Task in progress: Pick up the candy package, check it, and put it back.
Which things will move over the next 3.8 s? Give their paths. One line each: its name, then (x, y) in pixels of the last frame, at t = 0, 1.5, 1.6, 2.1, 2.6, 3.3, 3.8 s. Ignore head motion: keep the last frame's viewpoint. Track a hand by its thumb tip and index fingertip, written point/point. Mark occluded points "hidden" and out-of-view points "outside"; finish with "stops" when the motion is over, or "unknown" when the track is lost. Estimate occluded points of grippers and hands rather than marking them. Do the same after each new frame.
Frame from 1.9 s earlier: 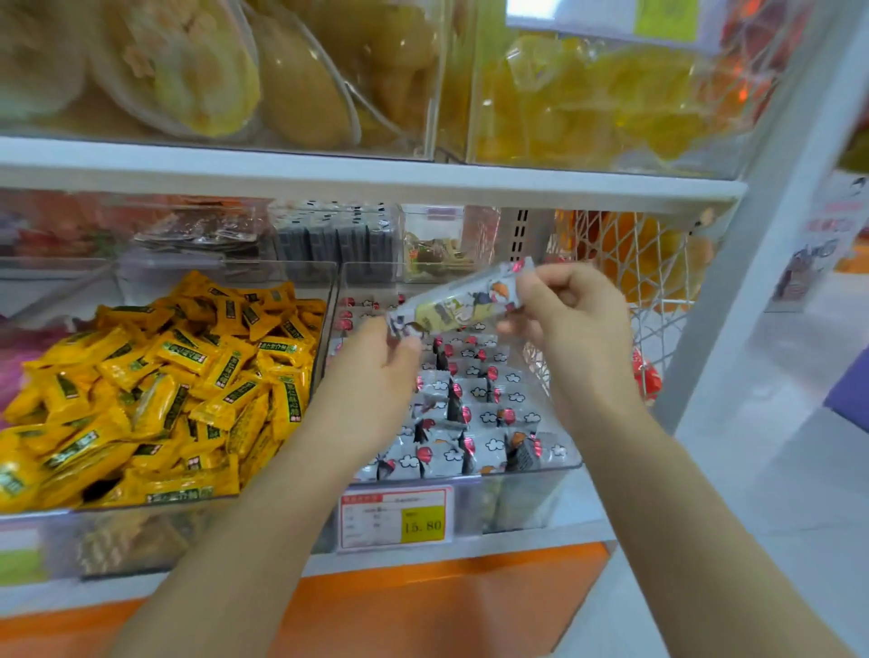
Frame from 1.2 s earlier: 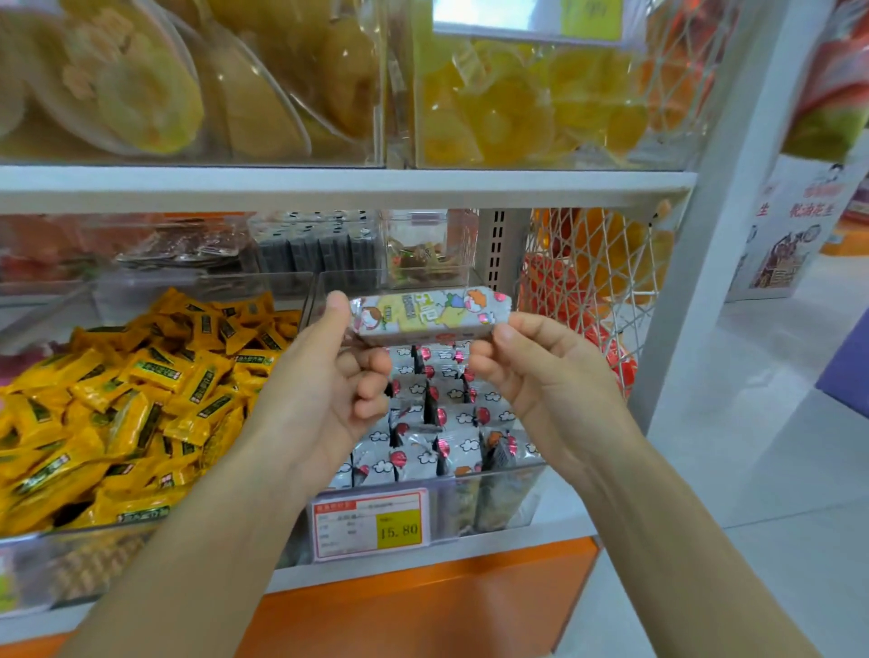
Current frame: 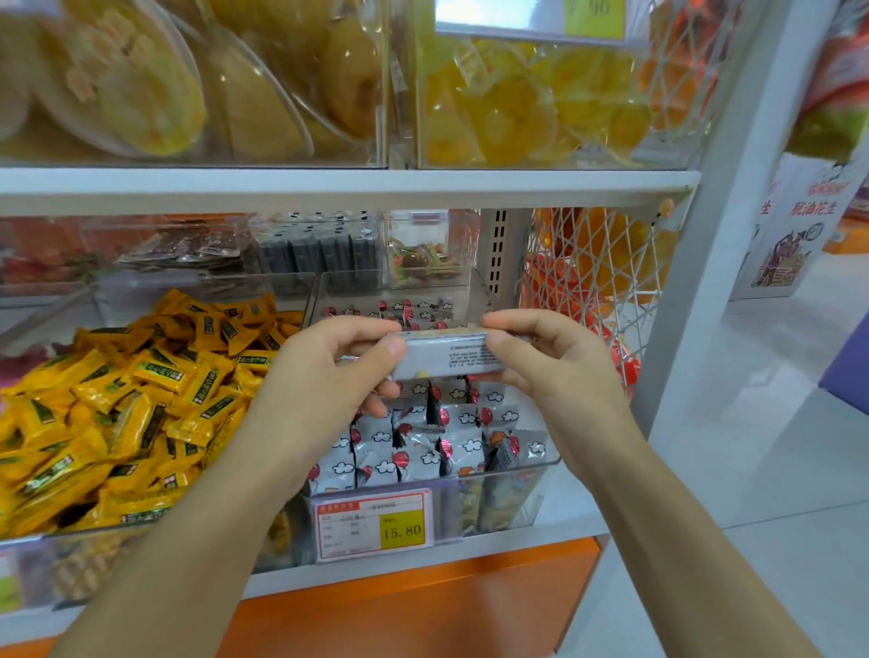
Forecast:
silver cartoon candy package: (437, 354) (447, 296) (440, 276) (397, 294) (404, 302) (418, 317) (425, 307)
left hand: (395, 336)/(404, 318) (415, 335)/(385, 304) (420, 353)/(386, 315) (418, 352)/(388, 325) (415, 353)/(388, 326) (369, 325)/(350, 293) (352, 288)/(362, 308)
right hand: (487, 337)/(480, 319) (467, 289)/(482, 270) (450, 273)/(460, 256) (392, 294)/(393, 286) (387, 296)/(390, 295) (475, 286)/(479, 294) (489, 319)/(484, 310)

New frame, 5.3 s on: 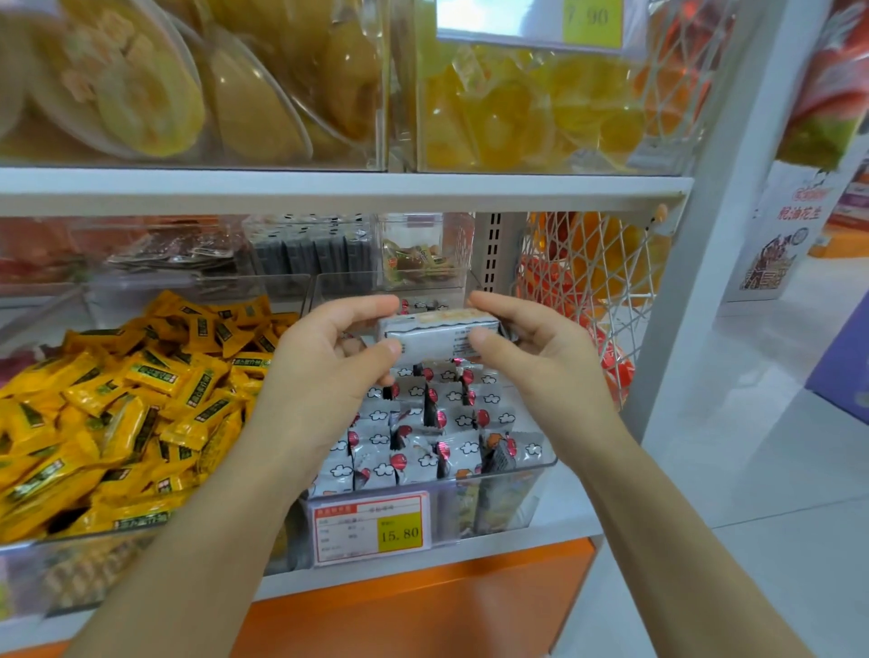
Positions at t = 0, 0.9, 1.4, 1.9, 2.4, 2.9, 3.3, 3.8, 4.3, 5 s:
silver cartoon candy package: (437, 336) (426, 344) (424, 271) (384, 294) hidden hidden hidden hidden hidden hidden
silver cartoon candy package: hidden hidden hidden hidden hidden (462, 459) (465, 463) (483, 346) (442, 329) (451, 338)
left hand: (394, 336)/(401, 289) (376, 311)/(392, 331) (417, 354)/(395, 317) (413, 363)/(399, 334) (416, 373)/(406, 340) (424, 411)/(417, 365) (425, 411)/(416, 364) (416, 340)/(429, 363) (357, 319)/(372, 352) (399, 317)/(410, 303)
right hand: (473, 332)/(468, 291) (455, 356)/(452, 294) (431, 260)/(443, 253) (375, 289)/(387, 290) (449, 285)/(425, 281) (438, 451)/(430, 427) (450, 443)/(464, 447) (543, 305)/(542, 321) (504, 331)/(504, 327) (499, 337)/(493, 303)

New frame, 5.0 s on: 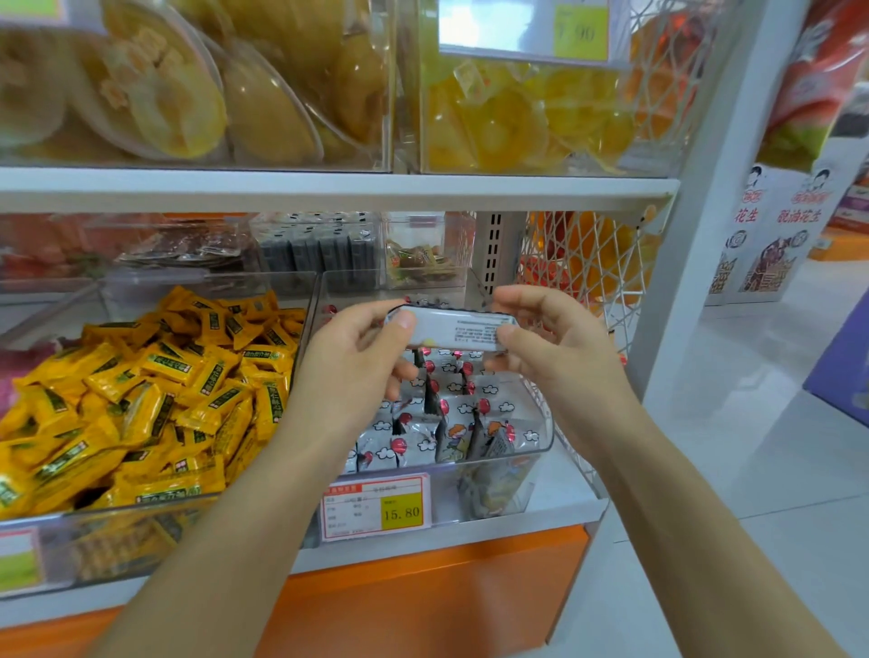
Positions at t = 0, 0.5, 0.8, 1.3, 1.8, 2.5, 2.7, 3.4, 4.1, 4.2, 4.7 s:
silver cartoon candy package: (451, 330) (466, 350) (451, 351) (482, 330) (489, 388) (457, 449) stops
silver cartoon candy package: hidden hidden hidden hidden hidden hidden (451, 413) (463, 390) (464, 328) (453, 321) (439, 308)
left hand: (402, 309)/(412, 297) (440, 335)/(430, 333) (419, 322)/(403, 350) (431, 316)/(444, 336) (435, 419)/(433, 370) (430, 404)/(431, 385) (430, 403)/(427, 391) (423, 383)/(428, 356) (396, 321)/(412, 326) (383, 306)/(396, 321) (361, 289)/(371, 334)
right hand: (496, 330)/(491, 297) (496, 314)/(495, 332) (483, 318)/(479, 323) (501, 312)/(501, 297) (489, 346)/(494, 335) (462, 383)/(439, 391) (435, 401)/(434, 396) (460, 357)/(469, 372) (529, 295)/(525, 311) (516, 297)/(506, 315) (503, 302)/(490, 310)

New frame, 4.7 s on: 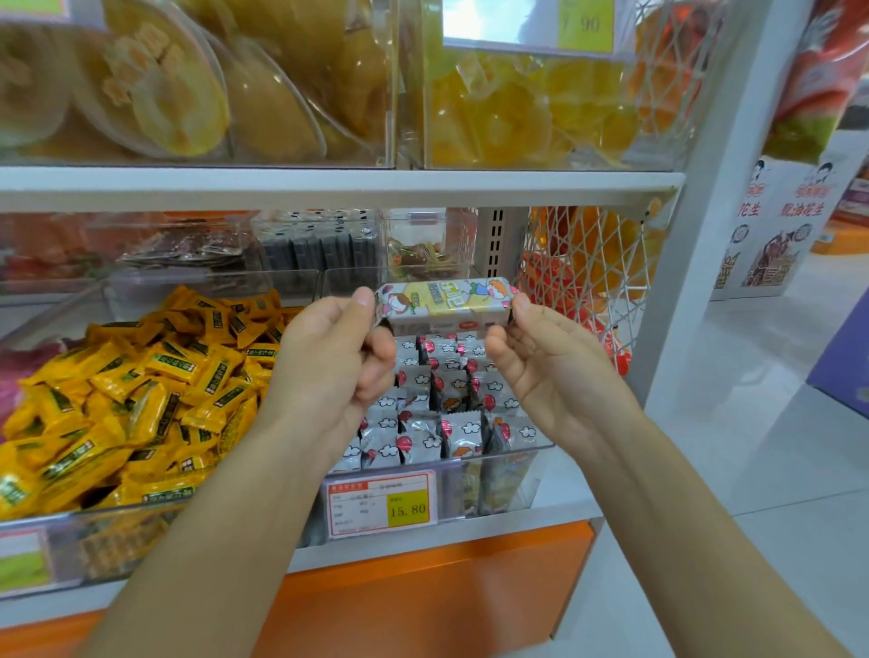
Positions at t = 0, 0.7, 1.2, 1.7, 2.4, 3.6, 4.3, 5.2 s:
silver cartoon candy package: (443, 305) (445, 320) (465, 344) (438, 324) (455, 411) (462, 330) (435, 309) (442, 329)
left hand: (365, 286)/(375, 331) (397, 310)/(411, 287) (430, 331)/(429, 312) (377, 299)/(395, 325) (421, 388)/(417, 386) (417, 342)/(412, 306) (365, 300)/(366, 326) (401, 331)/(405, 287)
right hand: (507, 298)/(494, 306) (496, 311)/(499, 303) (496, 309)/(504, 322) (470, 330)/(475, 280) (447, 387)/(439, 387) (514, 283)/(514, 294) (487, 312)/(491, 308) (480, 315)/(473, 293)

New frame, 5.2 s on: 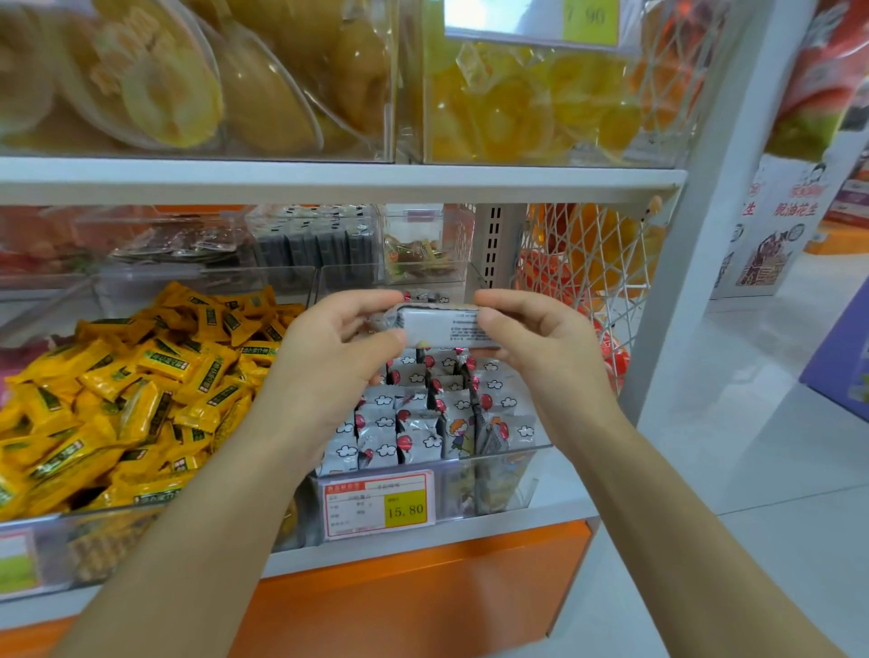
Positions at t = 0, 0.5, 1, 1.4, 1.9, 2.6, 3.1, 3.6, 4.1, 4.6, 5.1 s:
silver cartoon candy package: (441, 327) (450, 347) (448, 318) (501, 310) (486, 342) (459, 396) hidden hidden hidden hidden hidden
silver cartoon candy package: hidden hidden hidden hidden hidden hidden (440, 357) (454, 325) (450, 318) (428, 300) (433, 320)
left hand: (399, 329)/(404, 285) (426, 327)/(410, 332) (385, 298)/(396, 323) (462, 391)/(460, 366) (462, 413)/(471, 409) (451, 416)/(467, 424) (418, 371)/(428, 385) (391, 340)/(394, 295) (383, 315)/(397, 323) (357, 313)/(361, 298) (383, 299)/(390, 303)
right hand: (479, 313)/(472, 291) (480, 311)/(479, 321) (476, 322)/(483, 282) (510, 296)/(525, 281) (482, 315)/(497, 303) (434, 373)/(430, 363) (461, 321)/(437, 313) (467, 281)/(471, 286) (501, 290)/(502, 306) (485, 321)/(490, 307) (488, 314)/(497, 309)

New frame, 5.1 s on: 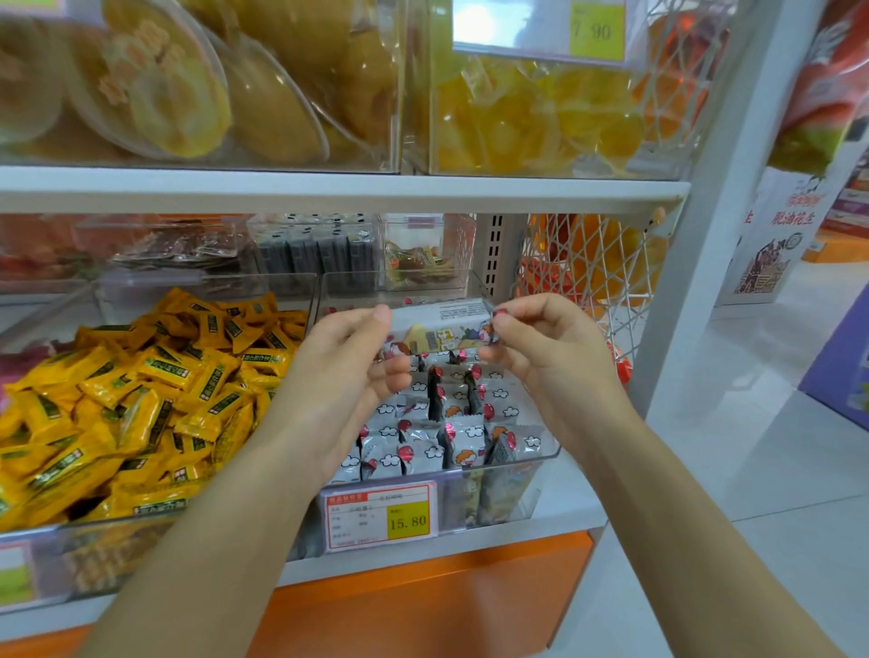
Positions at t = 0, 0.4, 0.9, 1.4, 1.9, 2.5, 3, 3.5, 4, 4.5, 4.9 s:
silver cartoon candy package: (437, 330) (444, 343) (438, 348) (512, 305) (482, 323) (448, 381) hidden hidden hidden hidden hidden
silver cartoon candy package: hidden hidden hidden hidden hidden hidden (432, 345) (445, 319) (443, 321) (432, 310) (430, 326)
left hand: (386, 308)/(394, 312) (409, 341)/(411, 300) (400, 317)/(400, 339) (438, 351)/(441, 337) (451, 380)/(455, 396) (436, 383)/(456, 380) (406, 367)/(413, 332) (390, 347)/(393, 294) (375, 326)/(397, 333) (368, 308)/(393, 326) (387, 311)/(391, 310)
right hand: (491, 323)/(501, 319) (478, 322)/(479, 312) (473, 321)/(464, 313) (516, 298)/(532, 275) (483, 303)/(494, 277) (455, 355)/(435, 366) (454, 329)/(430, 323) (461, 274)/(466, 278) (497, 298)/(494, 304) (480, 321)/(475, 302) (483, 309)/(483, 312)

